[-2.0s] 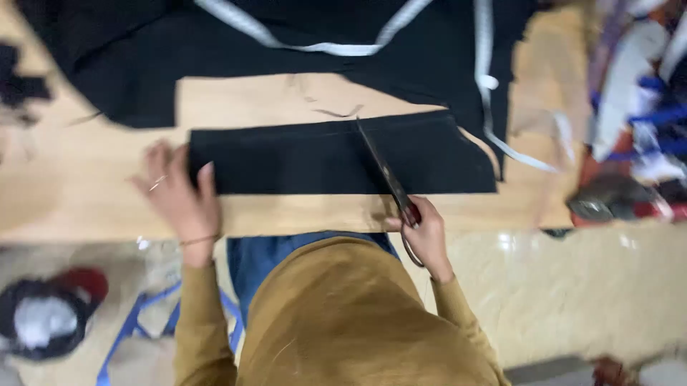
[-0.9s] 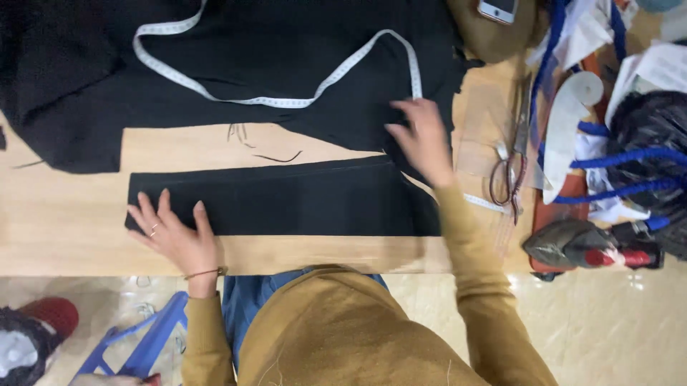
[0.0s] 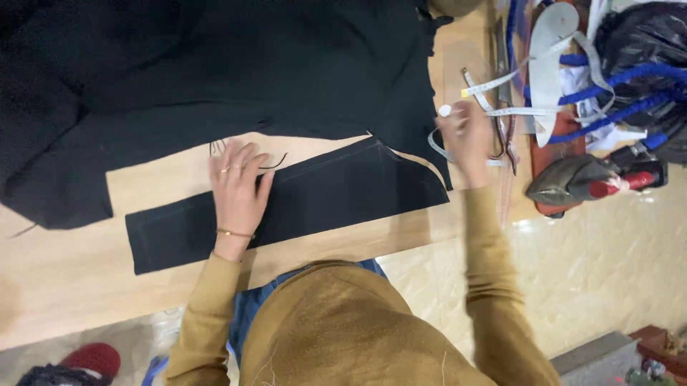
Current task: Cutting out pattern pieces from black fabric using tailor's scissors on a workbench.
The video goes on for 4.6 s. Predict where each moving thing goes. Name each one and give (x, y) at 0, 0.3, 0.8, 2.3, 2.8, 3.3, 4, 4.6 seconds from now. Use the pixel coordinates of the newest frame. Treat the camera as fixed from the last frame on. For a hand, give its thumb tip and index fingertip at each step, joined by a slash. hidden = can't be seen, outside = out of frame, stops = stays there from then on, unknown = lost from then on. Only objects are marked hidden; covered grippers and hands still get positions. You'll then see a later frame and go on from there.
white measuring tape: (526, 107) (525, 90) (524, 86) (508, 70) stops
large black fabric sheet: (225, 70) (238, 62) (224, 64) (220, 71) (213, 85) (209, 96) (235, 118) (248, 115)
left hand: (272, 170)/(265, 157) (277, 144)/(274, 116) (249, 122)/(241, 127) (238, 133)/(238, 98) unknown
right hand: (467, 103)/(467, 102) (442, 112)/(454, 107) (518, 92)/(523, 93) (512, 93)/(512, 88) unknown

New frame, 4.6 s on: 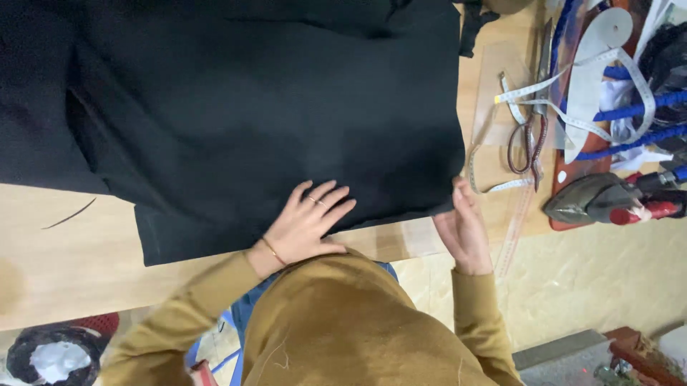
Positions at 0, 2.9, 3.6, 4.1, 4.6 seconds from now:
large black fabric sheet: (268, 118) (314, 100) (293, 243) (233, 164) outside
left hand: (349, 251)/(352, 203) (318, 69)/(318, 59) (116, 321)/(139, 281) (193, 201)/(180, 176) unknown
right hand: (456, 186)/(456, 181) (662, 161)/(667, 140) (527, 214)/(522, 200) (391, 163)/(389, 131) outside

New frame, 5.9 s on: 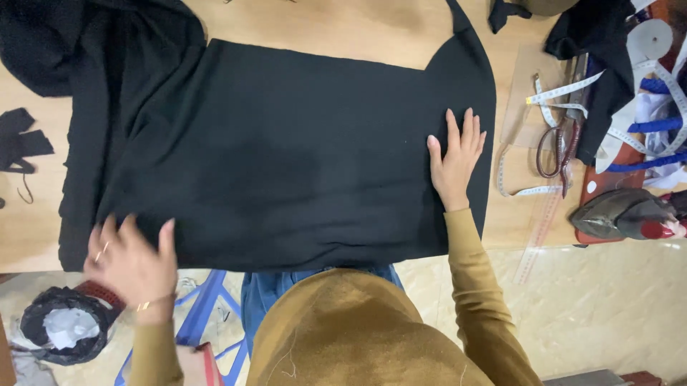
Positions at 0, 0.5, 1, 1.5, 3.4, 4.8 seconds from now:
large black fabric sheet: (279, 161) (277, 154) (278, 156) (263, 151) stops
black fabric sleeve piece with chalk lines: (599, 59) (599, 59) (599, 59) (599, 59) (445, 219) (376, 196)
left hand: (174, 220)/(134, 217) (156, 57)/(117, 28) (187, 145)/(149, 114) (181, 171)/(140, 146) (179, 86)/(147, 60) (379, 205)/(381, 194)
right hand: (433, 135)/(449, 111) (441, 145)/(457, 121) (440, 158)/(459, 134) (459, 171)/(476, 151) (549, 246)/(559, 217) (398, 208)/(397, 205)

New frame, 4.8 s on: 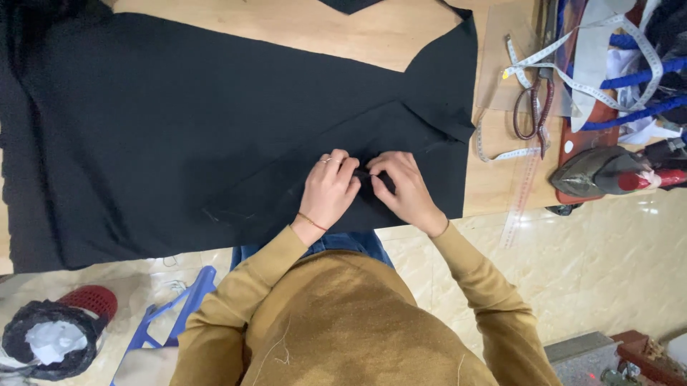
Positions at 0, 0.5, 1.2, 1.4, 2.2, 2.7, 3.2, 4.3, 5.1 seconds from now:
black fabric sleeve piece with chalk lines: (349, 166) (344, 201) (331, 129) (304, 118) (322, 136) (317, 135) (290, 144) (296, 150) (307, 151)
left hand: (355, 177)/(355, 165) (291, 210)/(303, 199) (128, 109)/(126, 84) (10, 188)/(35, 150) (174, 172)/(151, 169) (153, 149)/(148, 153) (114, 172)/(109, 176) (128, 137)/(104, 122) (129, 138)/(108, 122)
right hand: (372, 177)/(371, 174) (392, 209)/(384, 193) (539, 151)/(515, 115) (587, 126)/(579, 125) (454, 185)/(447, 168) (453, 190)/(445, 169) (438, 191)/(432, 182) (464, 130)/(466, 133) (461, 131)/(468, 128)

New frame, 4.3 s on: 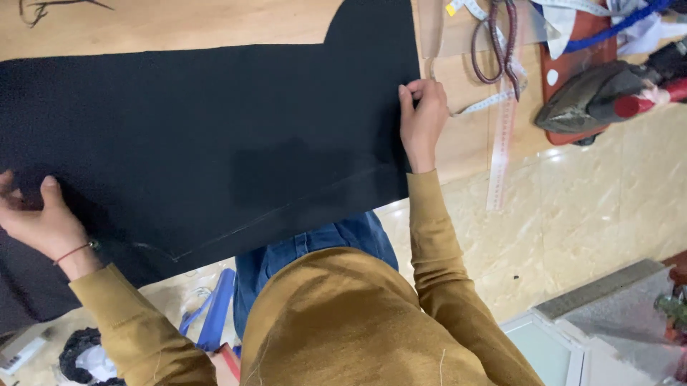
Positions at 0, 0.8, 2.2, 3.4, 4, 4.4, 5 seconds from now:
black fabric sleeve piece with chalk lines: (236, 150) (253, 147) stops
left hand: (48, 181)/(11, 173) (36, 185)/(1, 176) (286, 155)/(249, 122) (135, 195)/(76, 194) (99, 144)/(29, 136) (163, 120)/(99, 89) (133, 122)/(71, 103)
right hand: (406, 87)/(409, 90) (408, 87)/(415, 82) (464, 68)/(458, 56) (350, 125)/(358, 86) (342, 129)/(350, 89) (343, 125)/(353, 84) (351, 119)/(360, 80)

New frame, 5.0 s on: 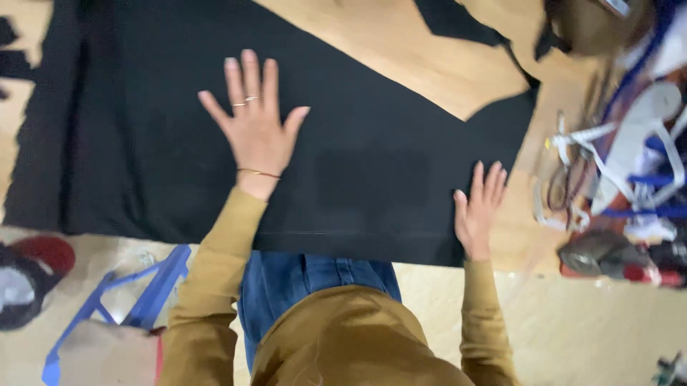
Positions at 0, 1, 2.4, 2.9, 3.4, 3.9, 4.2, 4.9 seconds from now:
tailor's scissors with dark red handles: (574, 161) (574, 161) (578, 270) (575, 266) (558, 259) (549, 255) (535, 252) (505, 249)
large black fabric sheet: (150, 107) (150, 107) (150, 107) (452, 217) (450, 232) (445, 236) (443, 244) (431, 244)
left hand: (311, 105)/(270, 60) (515, 199)/(519, 166) (485, 266)/(480, 263) (487, 267)/(489, 268) (494, 274)/(489, 271) stops
right hand: (461, 191)/(482, 165) (567, 217)/(590, 200) (615, 259)/(578, 268) (610, 278)/(564, 258) (593, 282)/(544, 254) (573, 279)/(534, 251) (560, 274)/(521, 247) (530, 270)/(492, 244)

